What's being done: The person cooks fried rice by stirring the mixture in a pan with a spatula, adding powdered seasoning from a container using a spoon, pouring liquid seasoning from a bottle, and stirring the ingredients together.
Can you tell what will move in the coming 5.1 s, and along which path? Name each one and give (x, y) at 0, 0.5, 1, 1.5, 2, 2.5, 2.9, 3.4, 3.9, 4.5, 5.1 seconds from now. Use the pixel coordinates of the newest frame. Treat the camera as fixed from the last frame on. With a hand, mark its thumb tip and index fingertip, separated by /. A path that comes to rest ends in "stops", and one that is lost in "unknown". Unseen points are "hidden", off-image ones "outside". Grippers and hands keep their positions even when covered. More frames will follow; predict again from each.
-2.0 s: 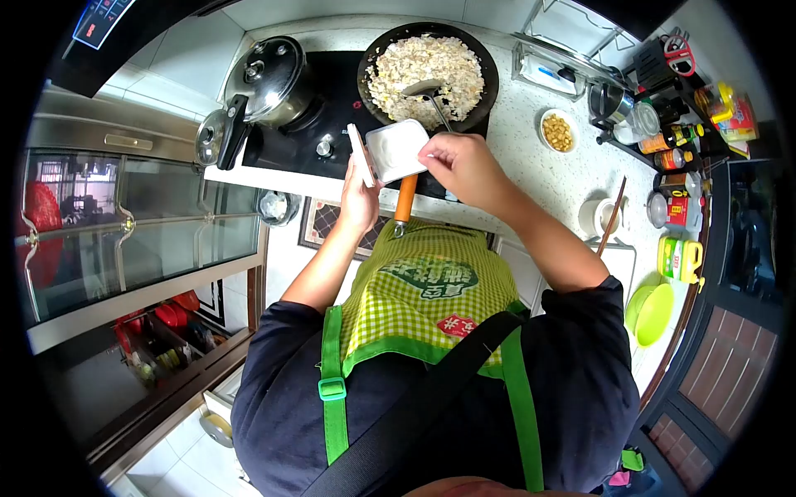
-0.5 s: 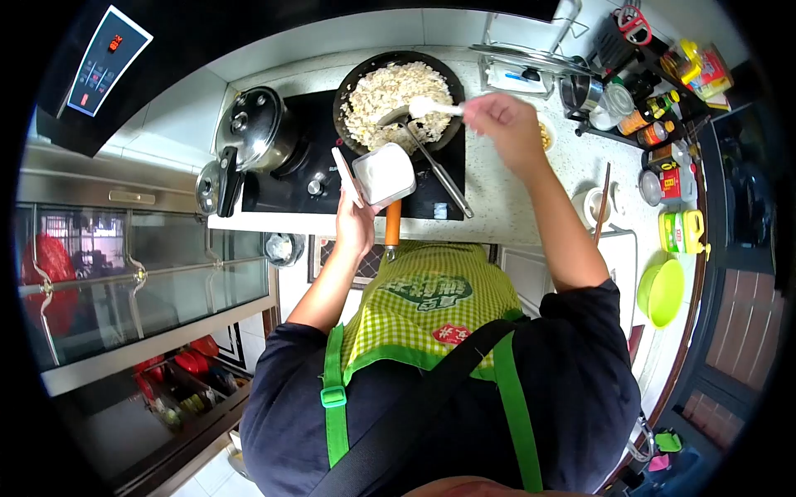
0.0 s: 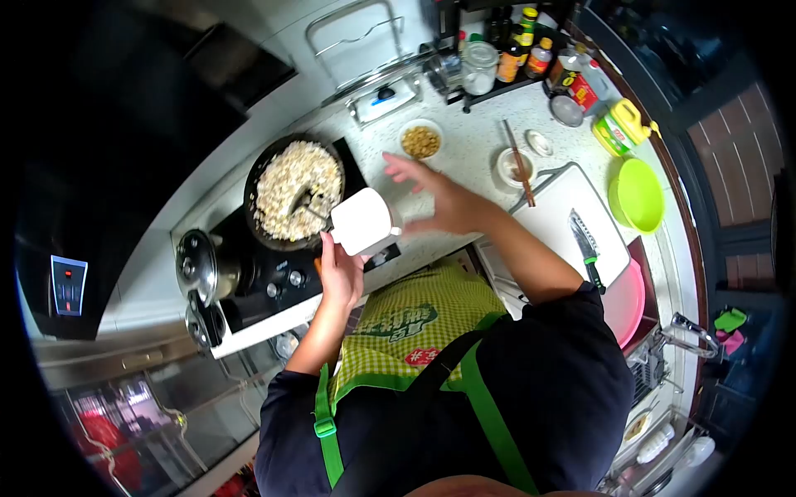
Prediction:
white seasoning container with pink lid: (361, 222) (434, 166) outside outside outside stops
dark sauce bottle with gold cap: (566, 71) (566, 71) (566, 71) (566, 71) (566, 71) (566, 71) (560, 79) (557, 78) (549, 50) (399, 207) (318, 277)
left hand: (320, 232)/(351, 214) (375, 181)/(401, 159) (361, 206)/(374, 182) (351, 223)/(367, 200) (380, 211)/(389, 194) (386, 203)/(390, 193) (390, 204)/(393, 194) (393, 206)/(398, 195) (434, 201)/(416, 170) (411, 240)/(358, 194) (316, 316)/(280, 267)
right hand: (404, 225)/(390, 157) (458, 196)/(455, 126) outside outside (517, 3)/(517, 1) (548, 28)/(547, 32) (572, 38)/(595, 45) (565, 44)/(582, 45) (558, 8)/(580, 11) (363, 182)/(394, 159) (252, 257)/(275, 237)

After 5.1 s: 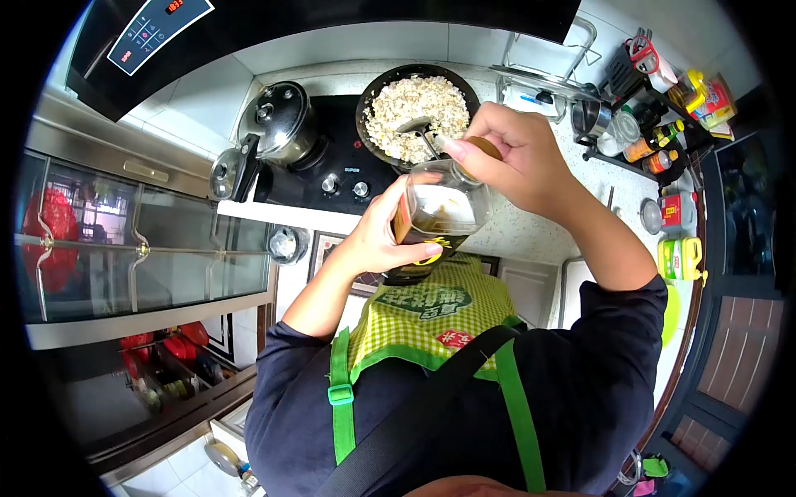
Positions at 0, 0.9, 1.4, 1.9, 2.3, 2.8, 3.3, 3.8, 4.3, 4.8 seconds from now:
dark sauce bottle with gold cap: (440, 211) (606, 242) (621, 222) (605, 208) (574, 196) (550, 178) (545, 189) (547, 183) (562, 185) (544, 185)
metal spatula: (425, 139) (425, 139) (425, 139) (425, 139) (425, 139) (425, 139) (425, 139) (425, 139) (425, 139) (434, 153)
left hand: (438, 249)/(434, 179) (566, 253)/(588, 201) (586, 237)/(593, 198) (581, 223)/(577, 194) (560, 208)/(547, 187) (554, 195)/(533, 176) (456, 176)/(478, 180) (543, 217)/(534, 182) (556, 198)/(538, 160) (401, 222)/(380, 206)
right hand: (453, 153)/(490, 154) (646, 184)/(663, 183) (627, 210)/(645, 216) (610, 192)/(622, 201) (574, 188)/(586, 188) (563, 202)/(584, 183) (488, 239)/(497, 214) (559, 179)/(568, 165) (565, 187)/(579, 174) (454, 208)/(463, 187)

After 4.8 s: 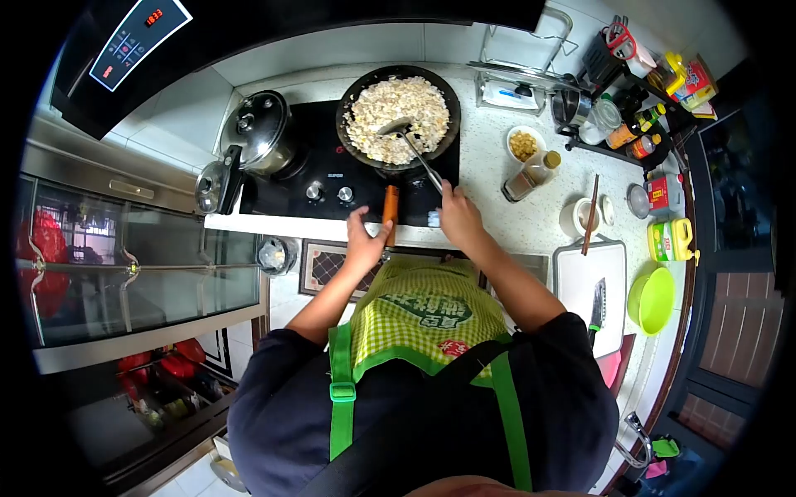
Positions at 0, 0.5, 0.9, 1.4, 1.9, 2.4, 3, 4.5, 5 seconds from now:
dark sauce bottle with gold cap: (529, 178) (529, 178) (530, 176) (550, 173) (542, 171) (516, 177) stops
metal spatula: (417, 152) (421, 157) (421, 157) (421, 157) (421, 157) (418, 153) (440, 107) (423, 128) (416, 136)
left hand: (387, 224)/(365, 208) (386, 220)/(371, 203) (525, 197)/(519, 164) (550, 184)/(547, 153) (546, 189)/(530, 147) (398, 202)/(382, 178) (406, 218)/(406, 215) (400, 219)/(391, 222) (399, 220)/(389, 222)
right hand: (440, 206)/(448, 184) (472, 174)/(487, 166) (548, 165)/(556, 156) (555, 189)/(562, 171) (552, 186)/(566, 162) (446, 201)/(453, 172) (476, 122)/(486, 125) (456, 138)/(460, 140) (429, 144)/(441, 147)

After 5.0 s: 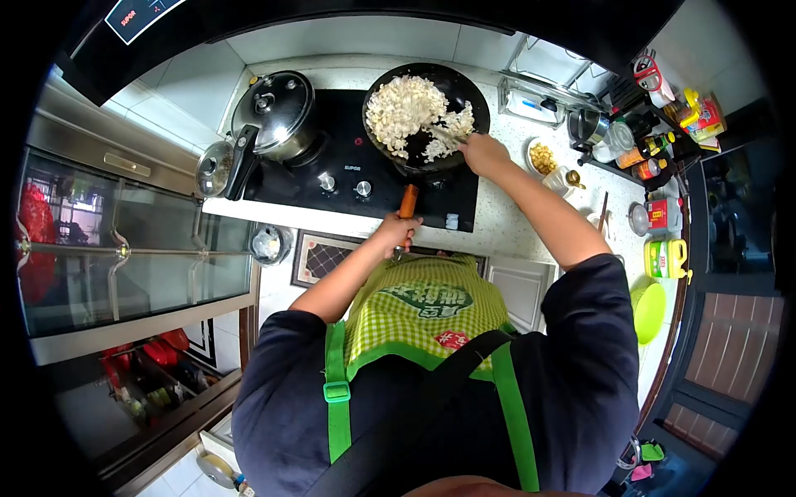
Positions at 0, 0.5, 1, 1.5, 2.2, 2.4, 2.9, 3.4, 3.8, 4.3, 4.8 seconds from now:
metal spatula: (445, 137) (446, 101) (439, 137) (488, 116) (447, 140) (458, 121) (454, 104) (447, 125) (446, 122) (455, 152) (453, 103)
right hand: (463, 148)/(473, 151) (492, 121)/(493, 123) (460, 151)/(472, 151) (523, 130)/(523, 132) (471, 149)/(483, 149) (491, 138)/(498, 141) (508, 119)/(503, 112) (471, 147)/(482, 148) (481, 146)/(484, 150) (502, 156)/(504, 156) (487, 128)/(488, 128)

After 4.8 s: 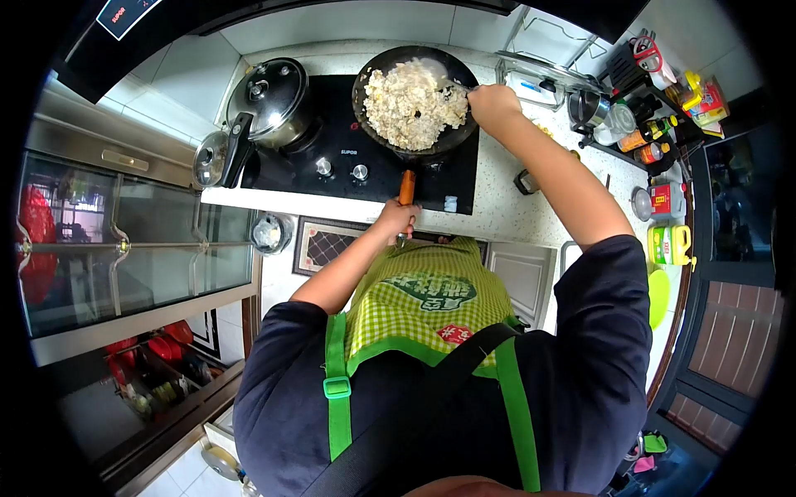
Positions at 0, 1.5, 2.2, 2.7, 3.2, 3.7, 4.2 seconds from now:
dark sauce bottle with gold cap: (534, 179) (534, 179) (534, 179) (534, 179) (534, 179) (534, 179) (552, 166)
metal spatula: (446, 82) (454, 127) (457, 92) (443, 127) (456, 114) (442, 139) (442, 139)
right hand: (483, 107)/(483, 107) (473, 134)/(485, 127) (498, 111)/(496, 112) (471, 143)/(477, 144) (499, 145)/(500, 140) (480, 179)/(486, 176) (534, 167)/(564, 157)

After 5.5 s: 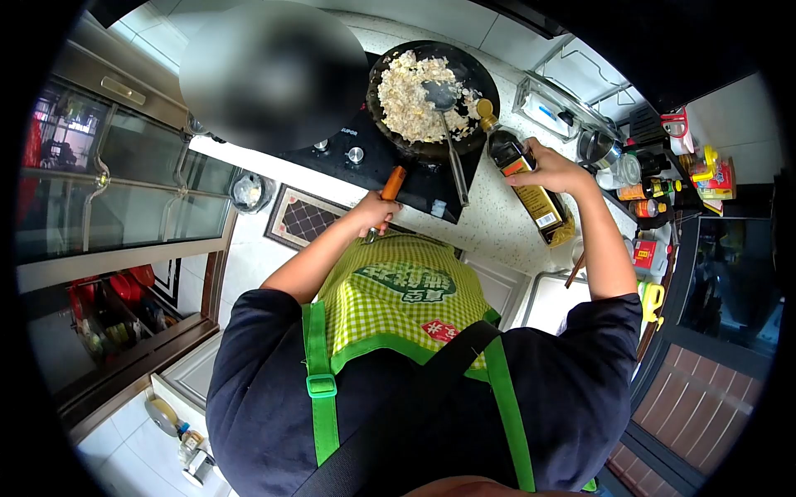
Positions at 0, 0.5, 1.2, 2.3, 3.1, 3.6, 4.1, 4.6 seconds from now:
dark sauce bottle with gold cap: (527, 184) (522, 175) (518, 128) (438, 72) (545, 178) (545, 184) (551, 171) (577, 192)
left hand: (402, 208)/(395, 205) (403, 207)/(396, 204) (402, 207)/(393, 208) (402, 207)/(393, 208) (400, 207)/(397, 206) (400, 206)/(396, 205) (404, 209)/(397, 208) (372, 170)/(356, 168)
right hand: (513, 182)/(529, 148) (511, 172)/(530, 140) (513, 133)/(528, 115) (439, 97)/(449, 64) (516, 185)/(536, 147) (511, 190)/(530, 153) (512, 180)/(528, 150) (540, 192)/(570, 170)

